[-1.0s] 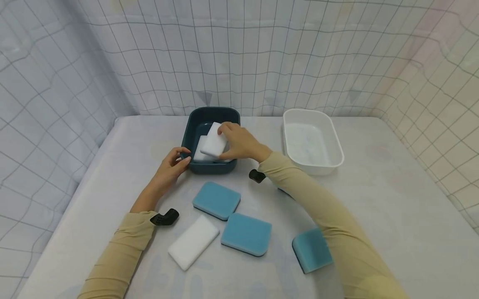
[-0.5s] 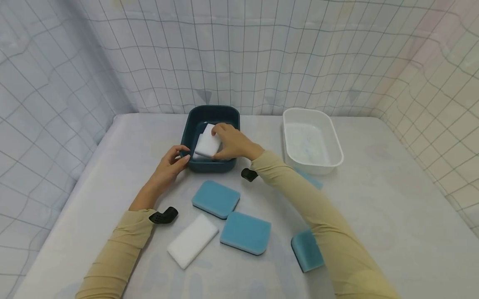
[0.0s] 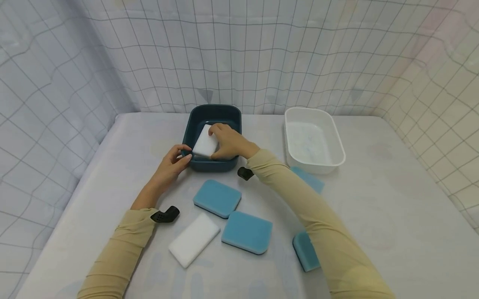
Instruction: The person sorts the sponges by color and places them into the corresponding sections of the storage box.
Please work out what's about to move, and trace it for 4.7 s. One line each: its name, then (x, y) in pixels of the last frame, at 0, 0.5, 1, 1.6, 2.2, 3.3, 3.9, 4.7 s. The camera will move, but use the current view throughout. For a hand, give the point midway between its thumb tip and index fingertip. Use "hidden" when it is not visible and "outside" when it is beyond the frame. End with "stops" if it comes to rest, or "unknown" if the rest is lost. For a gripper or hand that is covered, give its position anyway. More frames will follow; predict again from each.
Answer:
right hand: (202, 145) (200, 147) (198, 148) (198, 147) (197, 145) (196, 188) (194, 209) (196, 231)

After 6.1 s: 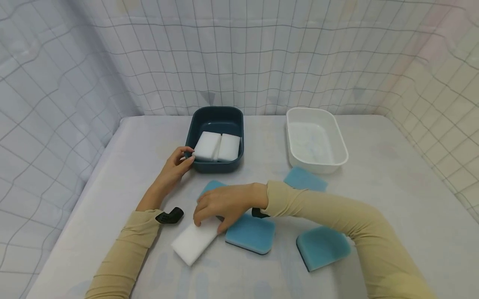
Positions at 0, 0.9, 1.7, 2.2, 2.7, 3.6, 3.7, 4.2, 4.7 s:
white sponge: (197, 238) (194, 222) (198, 193) (207, 164) (213, 144) (220, 143) stops
right hand: (200, 230) (201, 215) (204, 190) (211, 165) (215, 148) (221, 147) stops

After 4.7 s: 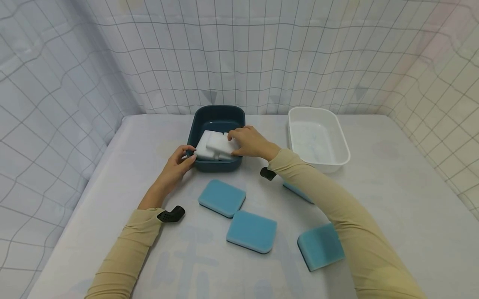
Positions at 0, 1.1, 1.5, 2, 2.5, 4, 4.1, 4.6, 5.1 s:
left hand: (189, 152) (189, 153) (188, 153) (188, 150) (186, 145) (213, 195) (212, 197) (210, 202) (208, 200)
right hand: (222, 148) (222, 143) (224, 142) (238, 149) (261, 152) (338, 148) (336, 148) stops

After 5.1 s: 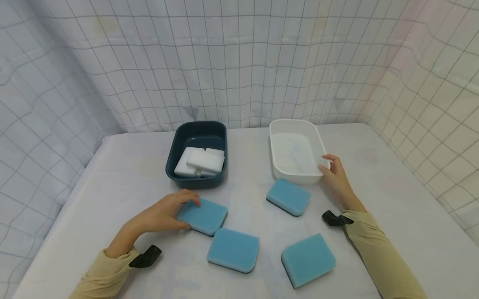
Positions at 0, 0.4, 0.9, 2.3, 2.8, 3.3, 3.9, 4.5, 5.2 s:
blue sponge: (203, 216) (203, 209) (206, 202) (239, 178) (251, 173) (263, 166) (272, 160) (284, 154) (292, 147)
left hand: (188, 217) (187, 211) (190, 205) (224, 181) (236, 175) (248, 168) (258, 162) (269, 156) (278, 149)

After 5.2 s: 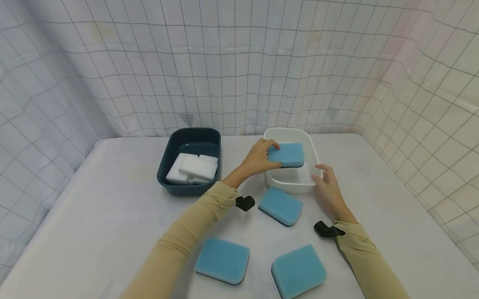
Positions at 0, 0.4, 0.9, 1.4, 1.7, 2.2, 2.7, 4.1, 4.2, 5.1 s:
blue sponge: (286, 155) (291, 156) (293, 158) (292, 161) (290, 164) stops
left hand: (272, 157) (277, 156) (279, 158) (279, 159) (278, 163) (281, 161) (275, 158) (237, 184) (235, 187) (222, 243)

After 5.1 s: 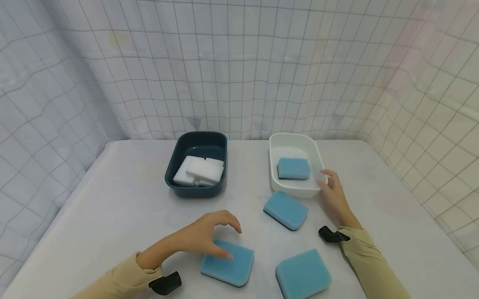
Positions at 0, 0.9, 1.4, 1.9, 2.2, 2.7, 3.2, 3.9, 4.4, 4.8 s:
blue sponge: (228, 263) (229, 264) (230, 263) (229, 263) (231, 261) (240, 245) (253, 221) (262, 198) (268, 190) (275, 186)
left hand: (229, 244) (215, 268) (215, 264) (215, 264) (215, 260) (226, 246) (240, 222) (250, 201) (255, 192) (263, 188)

